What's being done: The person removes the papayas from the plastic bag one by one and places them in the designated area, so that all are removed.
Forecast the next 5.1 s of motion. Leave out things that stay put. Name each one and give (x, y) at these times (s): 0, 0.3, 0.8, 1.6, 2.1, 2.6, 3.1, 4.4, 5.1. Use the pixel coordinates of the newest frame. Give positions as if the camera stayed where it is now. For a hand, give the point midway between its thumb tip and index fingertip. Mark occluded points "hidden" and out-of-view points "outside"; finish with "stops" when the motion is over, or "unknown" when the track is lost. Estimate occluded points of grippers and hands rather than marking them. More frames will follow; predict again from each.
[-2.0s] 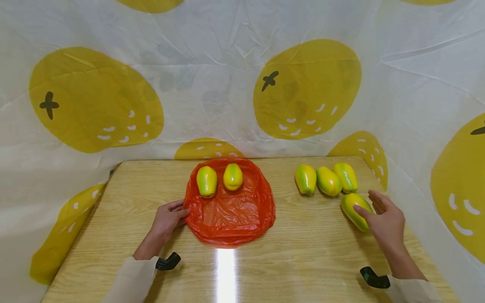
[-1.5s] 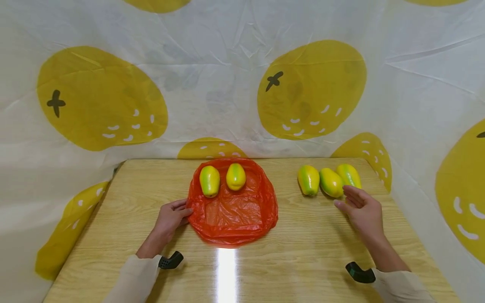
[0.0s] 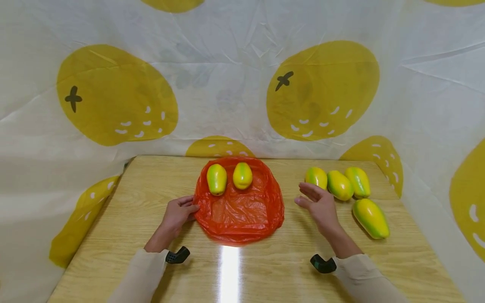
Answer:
right hand: (303, 191) (295, 189) (283, 185) (266, 179) (257, 174) (252, 171) (245, 169) (244, 172) (245, 176)

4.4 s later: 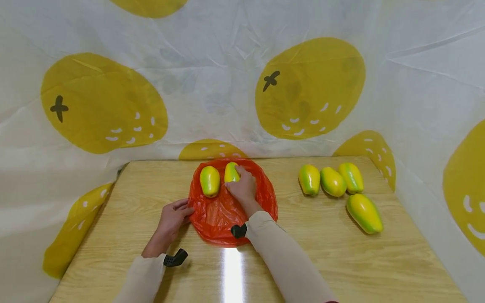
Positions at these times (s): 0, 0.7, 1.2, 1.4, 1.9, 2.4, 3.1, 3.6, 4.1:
yellow-green papaya: (233, 175) (233, 179) (239, 182) (242, 183) (249, 186) (260, 190) (279, 196) (290, 197) (301, 198)
right hand: (236, 174) (237, 177) (243, 179) (244, 181) (253, 185) (263, 190) (283, 195) (295, 196) (307, 197)

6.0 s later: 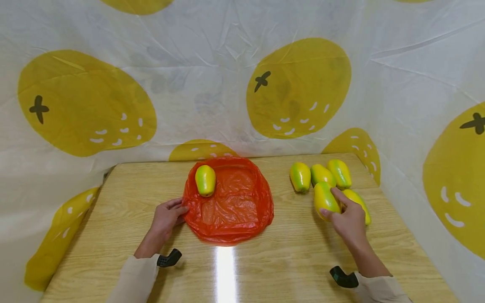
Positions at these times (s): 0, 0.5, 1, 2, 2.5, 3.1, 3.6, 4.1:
yellow-green papaya: (326, 200) (329, 202) (329, 204) (329, 207) (329, 208) stops
right hand: (332, 199) (336, 199) (336, 201) (335, 203) (335, 205) stops

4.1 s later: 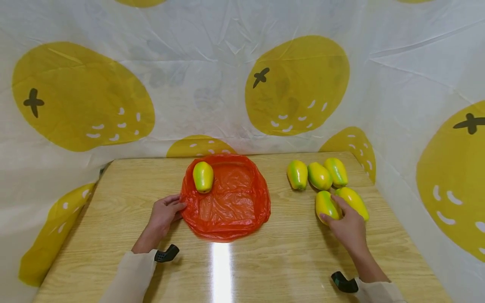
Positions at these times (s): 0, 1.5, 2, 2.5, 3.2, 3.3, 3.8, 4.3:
right hand: (333, 206) (279, 189) (253, 184) (234, 179) (218, 171) (217, 170) (209, 171) (212, 173)

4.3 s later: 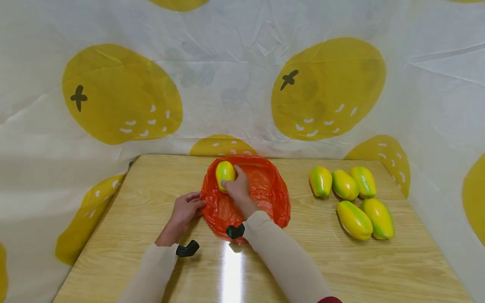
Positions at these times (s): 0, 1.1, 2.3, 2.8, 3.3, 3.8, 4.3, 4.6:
yellow-green papaya: (225, 177) (239, 179) (263, 188) (273, 192) (282, 195) (293, 196) (304, 196) (309, 197)
right hand: (233, 173) (247, 174) (273, 182) (284, 186) (294, 188) (304, 190) (316, 191) (321, 192)

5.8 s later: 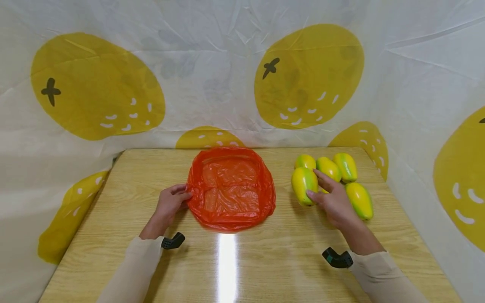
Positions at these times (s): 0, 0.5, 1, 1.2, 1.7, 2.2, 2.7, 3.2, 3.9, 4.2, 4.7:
yellow-green papaya: (305, 186) (305, 187) (307, 189) (308, 190) (310, 192) (308, 194) (307, 194) stops

